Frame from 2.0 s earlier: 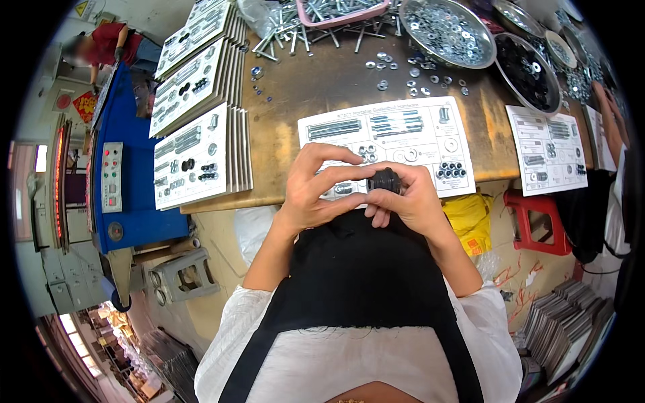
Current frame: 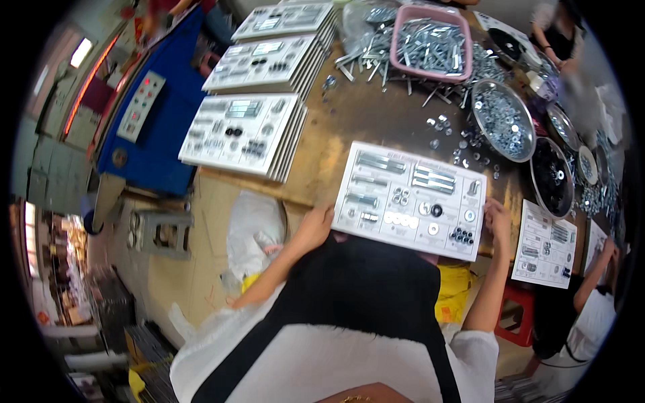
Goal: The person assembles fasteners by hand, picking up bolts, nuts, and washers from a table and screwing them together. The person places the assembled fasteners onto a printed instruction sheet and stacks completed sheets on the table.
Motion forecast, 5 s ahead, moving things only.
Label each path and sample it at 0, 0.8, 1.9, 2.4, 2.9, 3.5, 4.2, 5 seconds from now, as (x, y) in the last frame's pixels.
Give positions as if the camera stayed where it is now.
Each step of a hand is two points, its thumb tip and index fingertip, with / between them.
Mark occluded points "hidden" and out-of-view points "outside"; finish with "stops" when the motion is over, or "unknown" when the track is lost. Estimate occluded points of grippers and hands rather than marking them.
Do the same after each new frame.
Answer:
printed hardware sheet with fasteners: (410, 199) (389, 179) (234, 130) stops
printed hardware sheet with fasteners: (545, 245) (545, 245) (545, 245) (545, 245) (539, 243) (533, 238) (455, 222) (385, 190)
stack of black washers: hidden hidden hidden (401, 167) hidden hidden hidden (367, 247)
left hand: (327, 214)/(329, 208) (297, 199)/(305, 174) (177, 146)/(183, 132) (163, 149)/(163, 138) (234, 166)/(247, 162) (306, 177)/(324, 178) (386, 238)/(387, 245) (297, 207)/(297, 216)
right hand: (484, 208)/(482, 203) (492, 176)/(494, 184) (288, 113)/(288, 117) (386, 149)/(377, 148) (540, 281)/(531, 280) (536, 265)/(528, 268) (455, 252)/(443, 258) (358, 228)/(348, 236)

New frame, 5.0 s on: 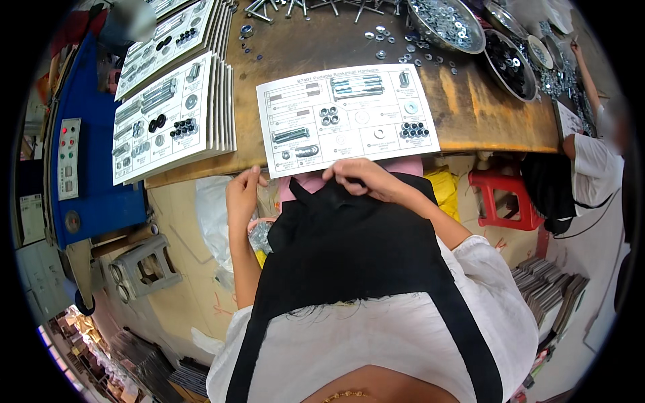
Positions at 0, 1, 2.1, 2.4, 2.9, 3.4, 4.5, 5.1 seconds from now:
stack of black washers: (355, 181) (348, 189) (381, 158) (366, 170) (388, 142) (373, 145) (386, 141) (373, 153)
black washer: hidden hidden (335, 118) (367, 114) (373, 113) stops
left hand: (261, 171)/(265, 181) (340, 200)/(359, 178) (352, 135)/(349, 109) (363, 121)/(371, 108) (372, 142)/(380, 112) (364, 157)/(369, 130) (378, 153)/(383, 129) (351, 125)/(356, 109)
right hand: (337, 166)/(329, 178) (354, 202)/(337, 189) (378, 169)/(364, 156) (370, 186)/(354, 170) (382, 152)/(371, 136) (370, 150)/(358, 142) (387, 143)/(371, 143) (373, 156)/(358, 155)

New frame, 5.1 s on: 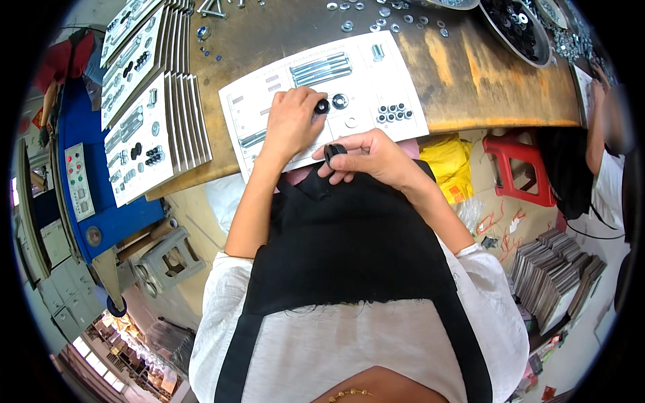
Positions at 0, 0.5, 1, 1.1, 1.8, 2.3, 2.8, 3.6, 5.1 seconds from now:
few long silver bolts: hidden hidden hidden hidden hidden (263, 30) (267, 34) (246, 99) (255, 91)
left hand: (322, 116)/(324, 97) (310, 120)/(310, 114) (293, 122)/(294, 117) (292, 121)/(293, 116) outside/(234, 0) (261, 31)/(261, 40) (250, 40)/(250, 33) (247, 114)/(235, 99) (239, 110)/(228, 94)
right hand: (333, 159)/(319, 157) (337, 154)/(324, 151) (431, 41)/(425, 38) (485, 11)/(479, 10) (441, 86)/(440, 76) (436, 78)/(429, 72) outside (262, 96)/(257, 91) outside

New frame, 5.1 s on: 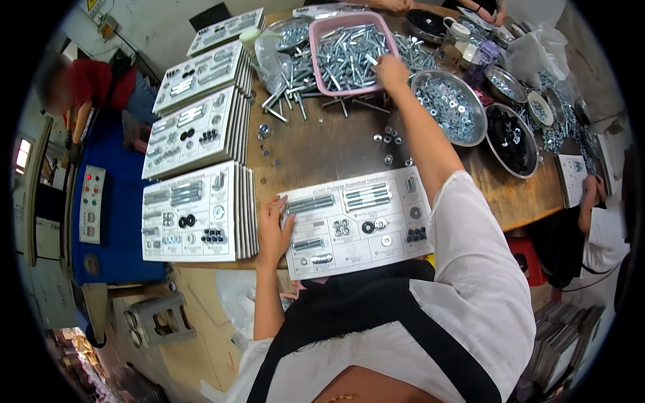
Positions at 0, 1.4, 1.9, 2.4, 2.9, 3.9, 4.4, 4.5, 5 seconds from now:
single silver bolt: (372, 60) (307, 224) stops
handful of silver washers: hidden hidden hidden (458, 118) (461, 112) (404, 209) (355, 226) (357, 228) (349, 235)
left hand: (293, 216)/(285, 199) (291, 226)/(293, 218) (305, 218)/(309, 212) (308, 224)/(311, 219) (309, 228)/(311, 223) (362, 234)/(360, 228) (359, 241)/(345, 226) (352, 239)/(343, 222) (341, 235)/(336, 222)
right hand: (377, 66)/(381, 63) (435, 116)/(447, 110) (422, 134)/(431, 118) (456, 103)/(460, 107) (464, 107)/(467, 101) (410, 192)/(401, 183) (361, 207)/(345, 199) (363, 206)/(344, 198) (351, 213)/(329, 205)

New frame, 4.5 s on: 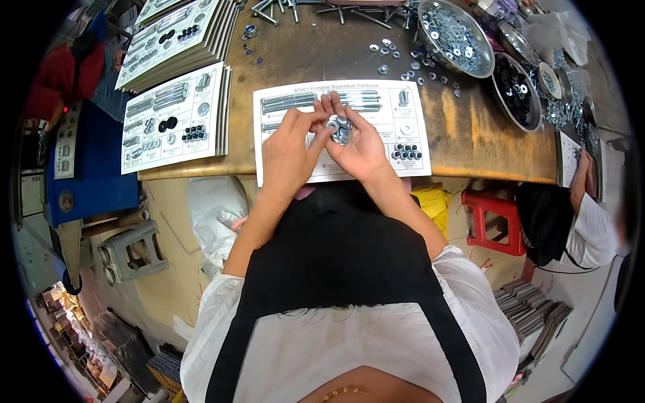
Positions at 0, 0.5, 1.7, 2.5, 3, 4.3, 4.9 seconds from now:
handful of silver washers: (340, 130) (329, 136) (335, 129) (344, 117) (350, 117) (333, 170) (326, 176)
left hand: (332, 138)/(324, 116) (320, 133)/(315, 118) (331, 142)/(323, 127) (353, 136)/(338, 114) (356, 140)/(341, 119) (323, 195)/(339, 162) (311, 197)/(339, 165)
right hand: (349, 105)/(328, 94) (335, 110)/(310, 100) (340, 103)/(321, 92) (352, 92)/(337, 78) (357, 87)/(344, 73) (335, 185)/(324, 176) (324, 199)/(310, 180)

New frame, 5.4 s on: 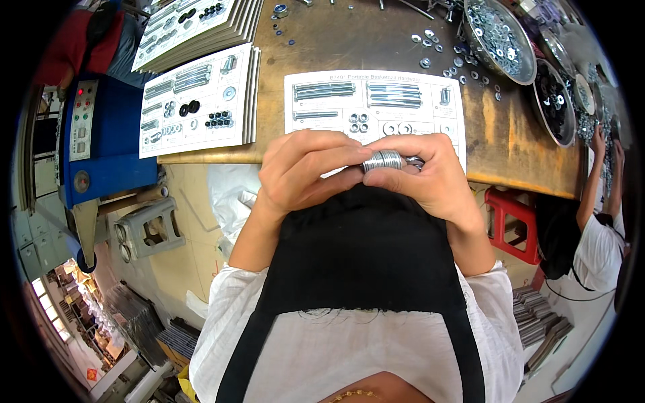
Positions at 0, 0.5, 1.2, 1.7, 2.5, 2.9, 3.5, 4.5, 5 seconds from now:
handful of silver washers: (383, 161) (385, 165) (389, 192) (377, 204) (394, 186) (397, 183) (407, 179) (436, 153) (425, 160)
small stack of silver washers: hidden hidden (358, 158) (379, 148) (386, 151) stops
left hand: (360, 165)/(361, 147) (362, 165)/(368, 151) (364, 172)/(372, 151) (375, 156)/(381, 143) (377, 191)/(379, 175) (381, 186)/(386, 170) (392, 180)/(398, 165) (367, 157)/(371, 144) (370, 207)/(377, 198)
right hand: (365, 177)/(361, 157) (365, 180)/(360, 160) (373, 205)/(366, 196) (367, 220)/(359, 211) (374, 200)/(370, 177) (378, 197)/(371, 177) (388, 189)/(382, 172) (440, 146)/(403, 155) (420, 161)/(394, 164)

